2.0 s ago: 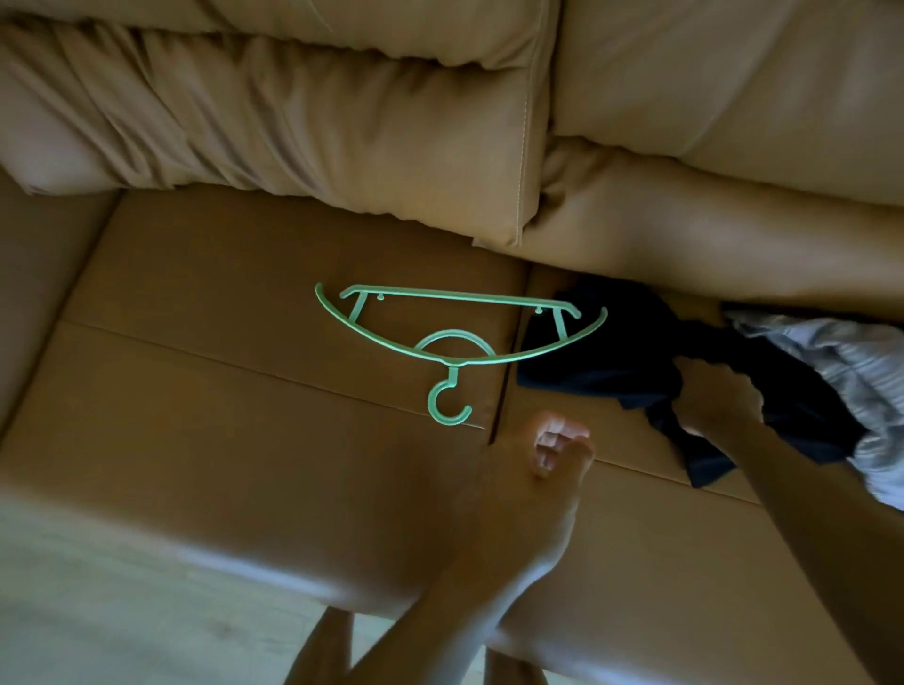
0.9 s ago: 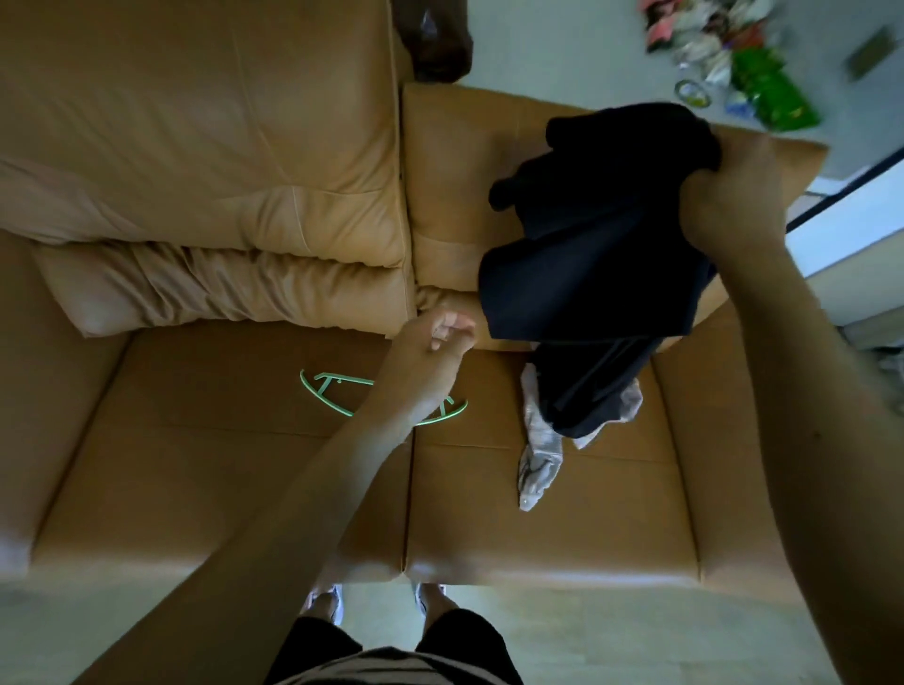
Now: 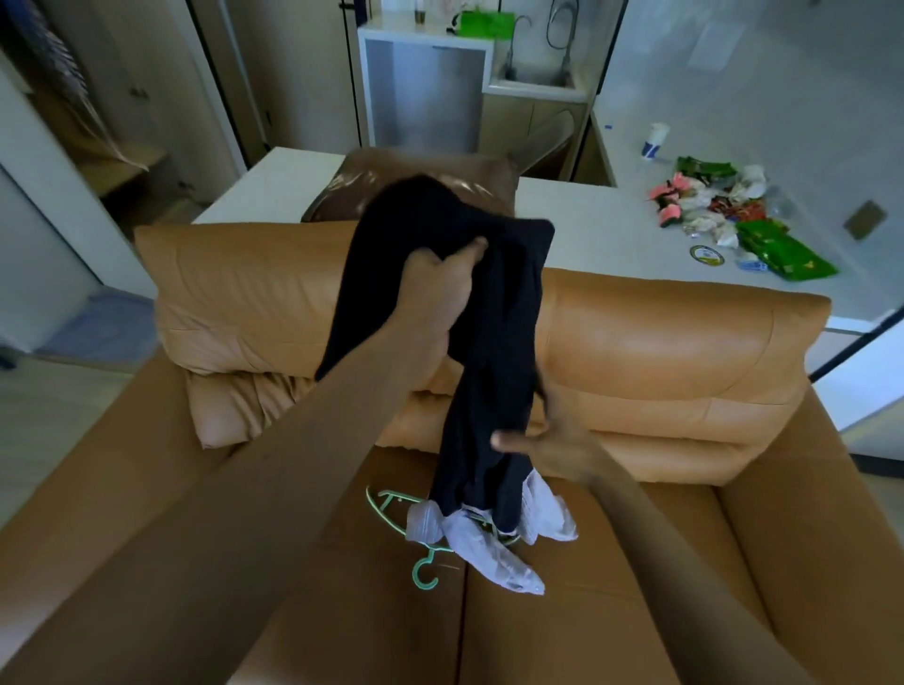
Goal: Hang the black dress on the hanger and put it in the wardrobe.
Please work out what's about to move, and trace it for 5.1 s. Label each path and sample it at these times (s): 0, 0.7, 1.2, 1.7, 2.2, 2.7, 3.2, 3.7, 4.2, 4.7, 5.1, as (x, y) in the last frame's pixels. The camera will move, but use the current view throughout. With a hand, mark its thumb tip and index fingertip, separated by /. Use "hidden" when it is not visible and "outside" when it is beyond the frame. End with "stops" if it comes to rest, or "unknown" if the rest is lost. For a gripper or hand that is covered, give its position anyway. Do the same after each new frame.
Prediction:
black dress with pale collar and sleeves: (487, 360) (386, 422) (374, 355) (373, 368) (347, 428) (394, 411) (338, 389) (317, 452) (360, 511) (380, 507) (406, 521)
light green plastic hanger: (417, 534) (417, 534) (417, 534) (417, 534) (417, 534) (417, 534) (417, 534) (417, 534) (465, 533) (514, 532) (500, 538)
left hand: (485, 241)/(483, 259) (371, 240)/(377, 256) (390, 435)/(327, 366) (282, 161)/(302, 191) (356, 235)/(358, 243) (366, 423)/(374, 398) (227, 173)/(257, 191) (262, 298)/(273, 318) (344, 468)/(343, 470) (409, 527)/(410, 518) (408, 513)/(410, 502)
right hand: (488, 438)/(515, 361) (427, 276)/(414, 269) (378, 135)/(356, 151) (463, 221)/(448, 222) (395, 290)/(377, 270) (463, 233)/(409, 251) (485, 340)/(464, 305) (402, 371)/(392, 345) (460, 528)/(466, 515) (481, 542)/(481, 519) (510, 519)/(515, 519)

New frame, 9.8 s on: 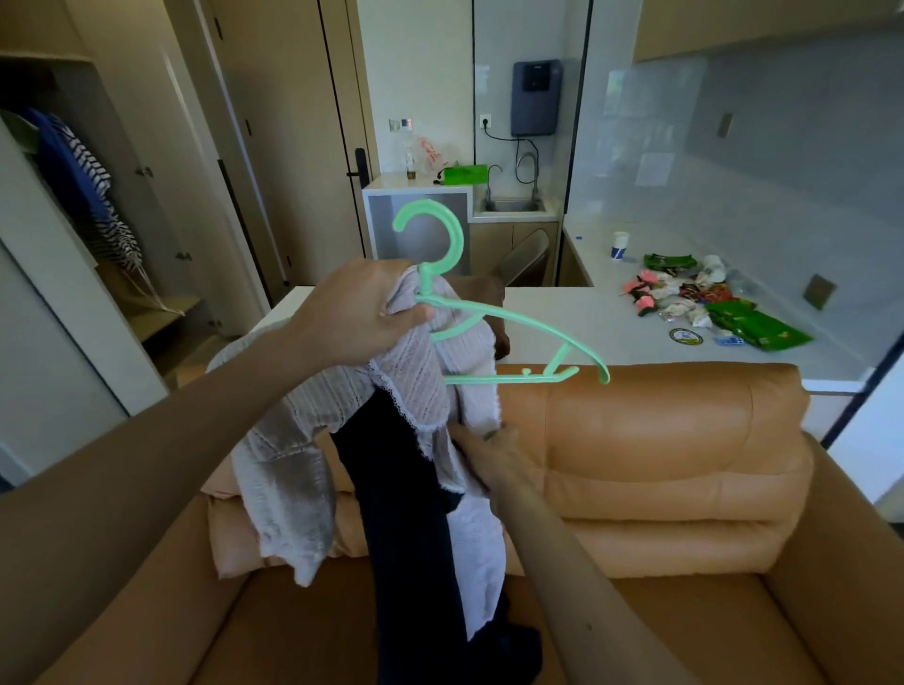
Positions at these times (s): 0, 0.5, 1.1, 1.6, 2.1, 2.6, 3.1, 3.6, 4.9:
black dress with pale collar and sleeves: (403, 487) (384, 506) (422, 490) (432, 478) (410, 472) (445, 451) (467, 452) (486, 453) (14, 630)
light green plastic hanger: (445, 325) (342, 346) (389, 346) (363, 300) (381, 292) (443, 259) (453, 266) (474, 263) outside
left hand: (436, 304)/(395, 306) (325, 338)/(337, 325) (370, 345)/(353, 343) (353, 301)/(353, 290) (339, 280)/(342, 264) (274, 253)/(307, 283) (317, 189)/(332, 223) (358, 219)/(355, 227) outside
right hand: (439, 416)/(484, 429) (522, 374)/(521, 367) (476, 292)/(460, 286) (454, 267)/(435, 224) (492, 292)/(517, 316) (565, 269)/(600, 293) (579, 270)/(607, 297) (595, 276)/(626, 303) outside/(102, 163)

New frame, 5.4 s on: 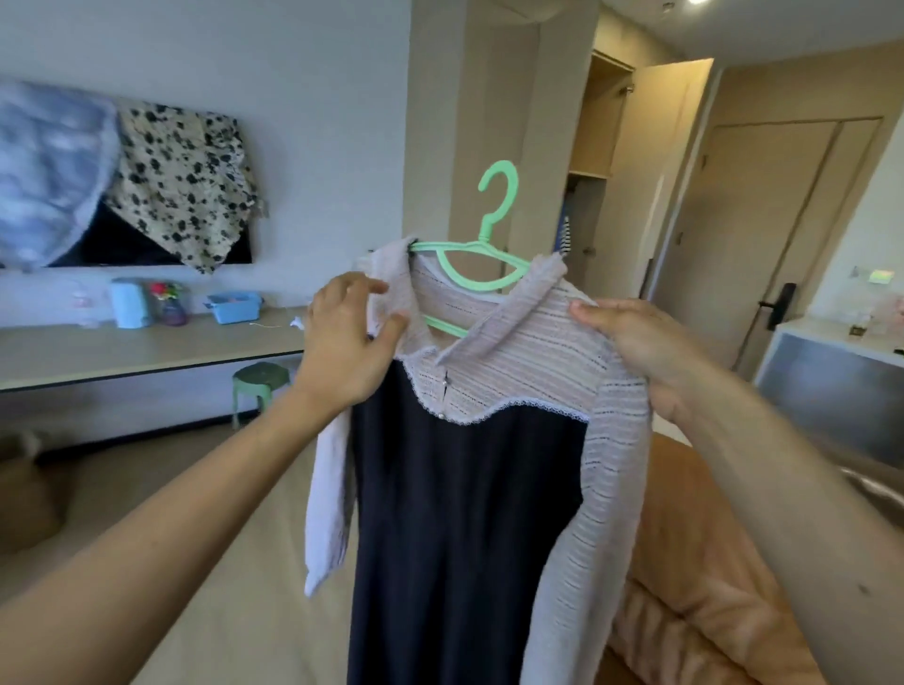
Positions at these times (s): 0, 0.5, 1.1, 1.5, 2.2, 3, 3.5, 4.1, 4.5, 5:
black dress with pale collar and sleeves: (466, 494) (309, 418) (304, 330) (330, 311) (458, 288) (573, 275) (614, 270) (601, 242) (578, 231) (551, 215)
light green plastic hanger: (477, 261) (293, 238) (308, 217) (339, 221) (469, 226) (581, 225) (616, 226) (599, 213) (579, 206) (550, 186)
left hand: (401, 316)/(387, 297) (231, 328)/(241, 336) (247, 263)/(259, 270) (294, 252)/(301, 258) (446, 240)/(452, 246) (556, 237)/(561, 241) (598, 241)/(602, 241) (585, 229)/(588, 229) (569, 216)/(568, 218) (543, 198)/(545, 199)
right hand: (566, 307)/(558, 321) (341, 264)/(332, 278) (326, 238)/(333, 256) (352, 239)/(356, 253) (472, 242)/(470, 252) (579, 233)/(582, 245) (623, 238)/(619, 243) (608, 220)/(606, 222) (580, 214)/(579, 215) (542, 193)/(544, 195)

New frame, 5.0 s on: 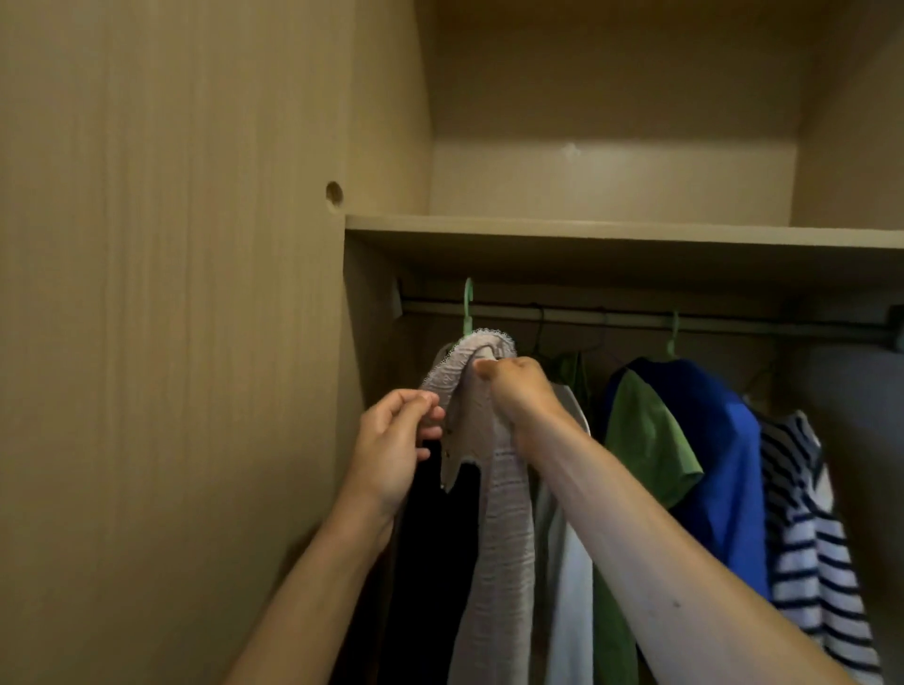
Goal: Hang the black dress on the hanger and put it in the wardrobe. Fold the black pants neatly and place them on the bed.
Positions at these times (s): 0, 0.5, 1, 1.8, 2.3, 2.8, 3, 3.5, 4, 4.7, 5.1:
black dress with pale collar and sleeves: (459, 523) (431, 461) (438, 473) (458, 659) hidden hidden hidden hidden hidden hidden hidden
light green plastic hanger: (468, 322) (450, 305) (440, 324) (462, 356) hidden hidden hidden hidden hidden hidden hidden
left hand: (424, 398)/(442, 402) (398, 371)/(416, 374) (411, 396)/(428, 399) (326, 570)/(346, 571) unknown
right hand: (476, 362)/(479, 376) (457, 335)/(454, 341) (450, 348)/(451, 363) (384, 474)/(403, 459) unknown

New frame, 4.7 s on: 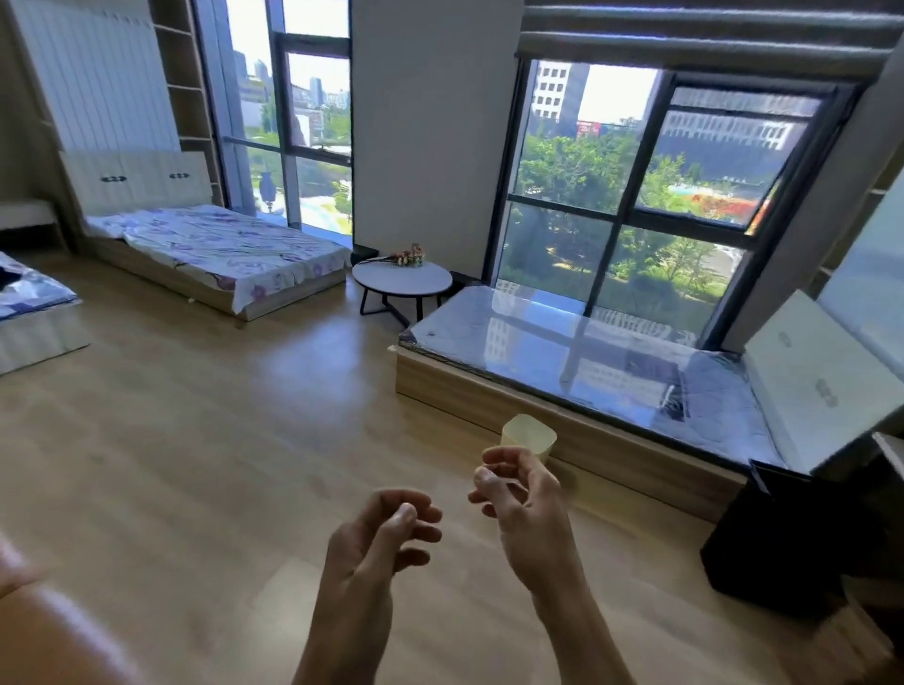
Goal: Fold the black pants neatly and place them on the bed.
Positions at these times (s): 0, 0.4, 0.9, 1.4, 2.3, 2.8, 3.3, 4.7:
left hand: (419, 517)/(427, 506) (327, 345)/(337, 347) (187, 235)/(198, 241) (59, 184)/(70, 191) outside outside outside outside
right hand: (480, 467)/(481, 459) (371, 318)/(370, 314) (208, 248)/(205, 243) (80, 199)/(76, 195) outside outside outside outside

